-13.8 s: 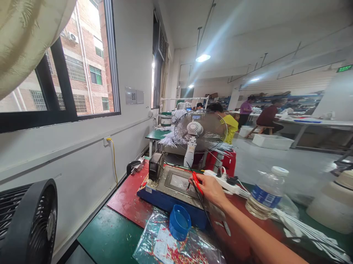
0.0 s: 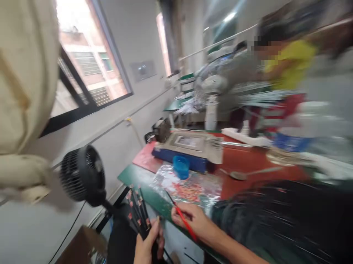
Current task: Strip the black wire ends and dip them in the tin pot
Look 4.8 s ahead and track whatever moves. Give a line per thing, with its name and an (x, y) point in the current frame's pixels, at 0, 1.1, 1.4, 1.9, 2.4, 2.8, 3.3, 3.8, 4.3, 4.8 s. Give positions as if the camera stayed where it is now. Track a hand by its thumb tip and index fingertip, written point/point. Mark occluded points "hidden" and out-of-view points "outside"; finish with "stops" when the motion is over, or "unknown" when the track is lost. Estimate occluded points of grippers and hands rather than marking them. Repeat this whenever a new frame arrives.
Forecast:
red-handled scissors: (183, 218) (180, 236) (181, 221) (180, 229) (182, 227) (182, 226) (184, 232) (185, 234) (183, 230) (180, 227)
bundle of black wires: (141, 216) (144, 215) (145, 218) (149, 220) (152, 221) (153, 221) (154, 224) (157, 225) (153, 223) (148, 222)
left hand: (153, 220)/(154, 229) (158, 219)/(159, 224) (161, 226)/(162, 223) (167, 229)/(168, 233) (167, 230)/(174, 239) (168, 234)/(173, 243) (170, 245)/(174, 246) (172, 248)/(174, 251) (167, 240)/(170, 240) (164, 233)/(167, 231)
right hand: (169, 218)/(173, 225) (170, 237)/(188, 239) (168, 222)/(182, 236) (168, 231)/(176, 249) (169, 222)/(175, 246) (169, 218)/(177, 247) (170, 232)/(183, 252) (168, 230)/(186, 256) (168, 223)/(184, 249) (168, 228)/(175, 246)

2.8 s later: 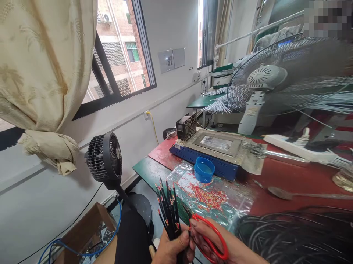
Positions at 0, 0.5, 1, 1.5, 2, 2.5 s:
red-handled scissors: (203, 229) (206, 235) (207, 238) (204, 232) (200, 228) (201, 227)
left hand: (186, 231)/(190, 242) (189, 243)/(191, 244) (191, 247)/(191, 249) (185, 236)/(186, 237) (182, 229)/(183, 228) (184, 231)/(183, 230)
right hand: (188, 217)/(194, 247) (190, 230)/(201, 253) (188, 228)/(205, 259) (188, 221)/(202, 251) (186, 226)/(191, 245) (185, 219)/(195, 242)

